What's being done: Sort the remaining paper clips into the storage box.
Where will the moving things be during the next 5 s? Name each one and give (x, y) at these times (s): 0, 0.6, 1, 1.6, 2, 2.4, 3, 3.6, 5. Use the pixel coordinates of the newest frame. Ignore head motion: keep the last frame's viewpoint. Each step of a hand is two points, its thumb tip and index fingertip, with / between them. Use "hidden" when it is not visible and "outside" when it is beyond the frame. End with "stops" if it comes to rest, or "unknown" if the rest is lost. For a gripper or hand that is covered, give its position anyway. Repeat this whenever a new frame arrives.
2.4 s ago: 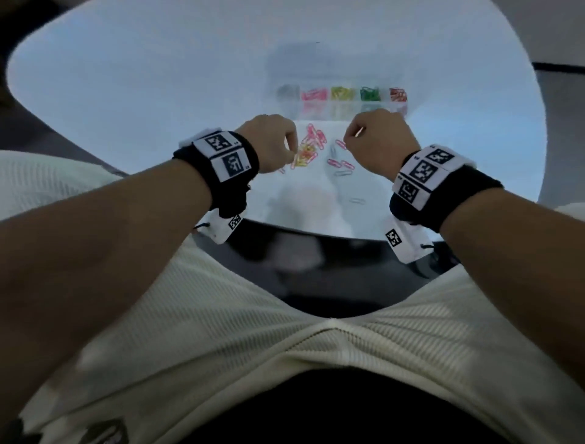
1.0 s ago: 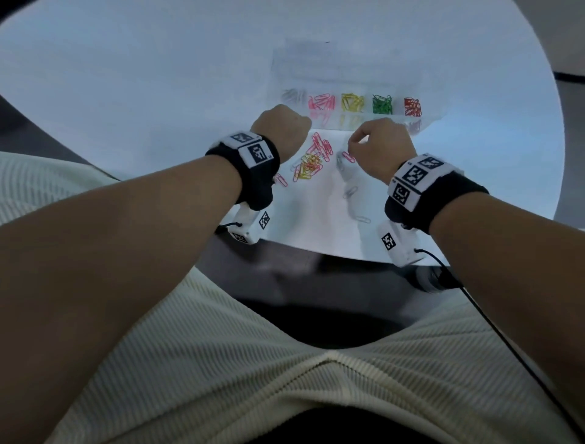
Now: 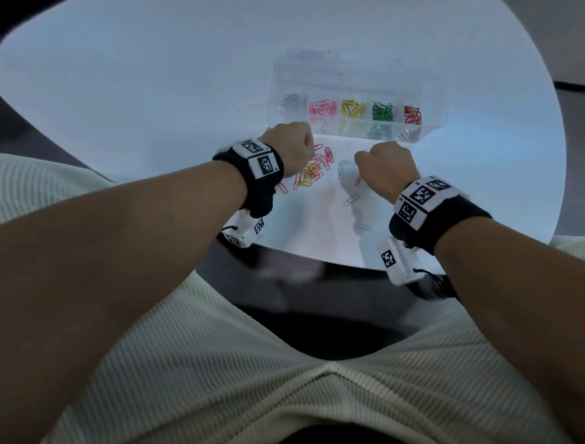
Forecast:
pink paper clip: (358, 181) (358, 181) (362, 187) (351, 146) (342, 113) (332, 74) hidden hidden hidden
left hand: (311, 144)/(307, 149) (305, 138)/(307, 155) (308, 145)/(309, 154) (309, 107)/(307, 117) (304, 90)/(305, 101) (321, 78)/(321, 80) (303, 146)/(312, 149) (315, 153)/(320, 151) (319, 156)/(323, 151)
right hand: (363, 160)/(373, 175) (383, 162)/(375, 158) (354, 192)/(369, 187) (377, 147)/(374, 142) (345, 86)/(344, 66) (350, 78)/(351, 50) (325, 146)/(327, 139) (348, 156)/(339, 150) (367, 159)/(363, 172)

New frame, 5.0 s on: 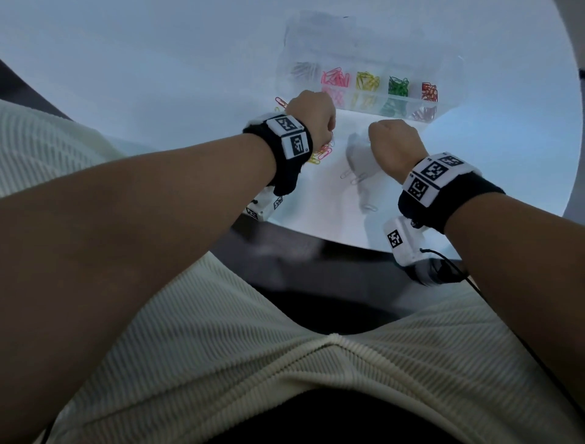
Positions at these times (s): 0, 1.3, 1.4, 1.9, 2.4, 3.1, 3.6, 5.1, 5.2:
left hand: (329, 130)/(333, 126) (266, 75)/(269, 82) (268, 82)/(271, 89) (284, 94)/(284, 100) (316, 139)/(315, 130) (317, 123)/(313, 125) (339, 74)/(326, 76) (339, 137)/(357, 130) (342, 137)/(355, 133)
right hand: (379, 136)/(373, 151) (326, 159)/(331, 158) (326, 163)/(337, 159) (353, 148)/(356, 154) (354, 128)/(358, 148) (338, 132)/(337, 142) (386, 67)/(399, 73) (381, 128)/(365, 122) (382, 131)/(366, 128)

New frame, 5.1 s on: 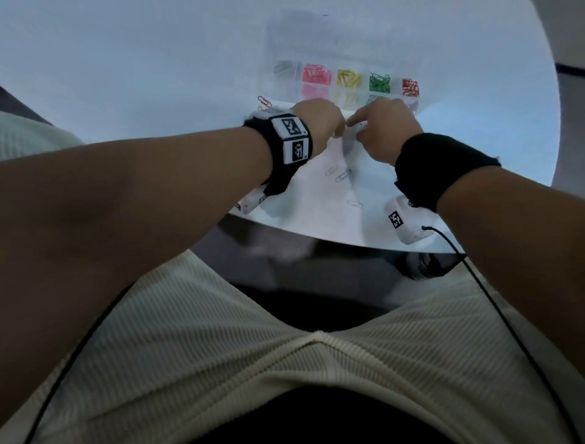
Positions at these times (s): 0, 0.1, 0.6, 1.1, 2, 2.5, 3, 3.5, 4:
left hand: (322, 135)/(340, 128) (325, 135)/(338, 131) (331, 151)/(338, 145) (336, 138)/(342, 136) (330, 173)/(327, 166) (335, 152)/(339, 164) (315, 113)/(339, 116) (288, 87)/(298, 95) (273, 87)/(296, 86)
right hand: (364, 125)/(348, 119) (364, 128)/(350, 125) (359, 151)/(362, 146) (366, 157)/(362, 147) (344, 184)/(353, 183) (393, 168)/(399, 172) (389, 176)/(394, 169) (355, 203)/(359, 199) (352, 190)/(374, 197)

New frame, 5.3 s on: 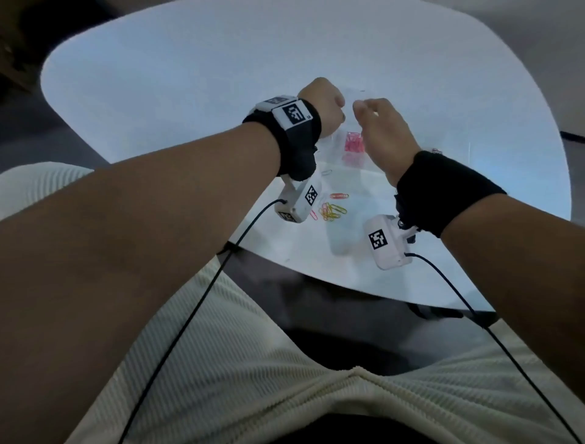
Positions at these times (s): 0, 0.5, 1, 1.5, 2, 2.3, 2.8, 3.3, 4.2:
yellow paper clip: hidden hidden (337, 211) (353, 215) (353, 213) (367, 221) (367, 221) (357, 221) hidden
left hand: (341, 111)/(344, 103) (321, 171)/(328, 175) (297, 191)/(291, 185) (304, 202)/(307, 192) (297, 189)/(311, 183) (312, 195)/(316, 187) (320, 186)/(319, 179) (320, 197)/(322, 191) (305, 169)/(291, 168)
right hand: (359, 103)/(356, 116) (350, 205)/(347, 202) (342, 216)/(345, 215) (357, 225)/(368, 221) (364, 218)/(364, 216) (375, 211)/(365, 208) (380, 193)/(391, 212) (349, 227)/(371, 221) (329, 223)/(333, 218)

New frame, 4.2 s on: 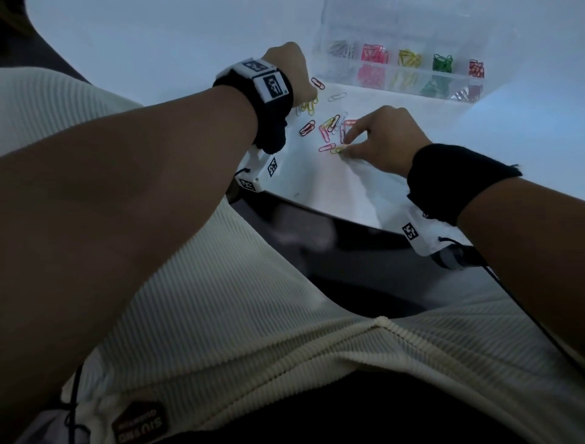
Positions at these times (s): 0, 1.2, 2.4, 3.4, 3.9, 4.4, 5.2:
bunch of yellow paper clips: hidden hidden hidden hidden hidden (455, 41) (412, 57)
left hand: (314, 90)/(299, 91) (299, 66)/(291, 44) (314, 84)/(312, 81) (318, 96)/(324, 95) (329, 70)/(321, 89) (385, 23)/(392, 38) (438, 25)/(437, 40)
right hand: (341, 150)/(347, 145) (341, 107)/(340, 106) (394, 90)/(413, 91) (389, 127)/(391, 120) (423, 118)/(423, 114) (448, 26)/(468, 11) (447, 81)/(429, 69)

